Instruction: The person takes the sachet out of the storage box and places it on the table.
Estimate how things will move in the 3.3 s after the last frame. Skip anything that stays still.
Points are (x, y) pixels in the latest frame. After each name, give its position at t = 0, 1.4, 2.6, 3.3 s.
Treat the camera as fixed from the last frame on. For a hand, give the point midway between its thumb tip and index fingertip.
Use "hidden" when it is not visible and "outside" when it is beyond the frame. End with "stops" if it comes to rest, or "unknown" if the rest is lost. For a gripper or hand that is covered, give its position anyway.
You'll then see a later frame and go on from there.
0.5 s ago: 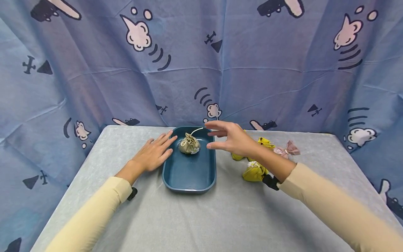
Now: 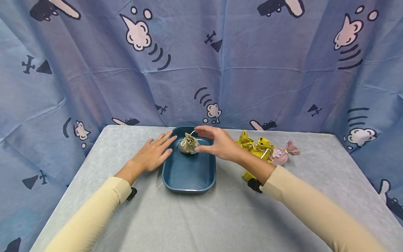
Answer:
beige drawstring sachet: (188, 145) (188, 146) (204, 143) (226, 148)
right hand: (202, 139) (196, 141) (212, 127) (235, 132)

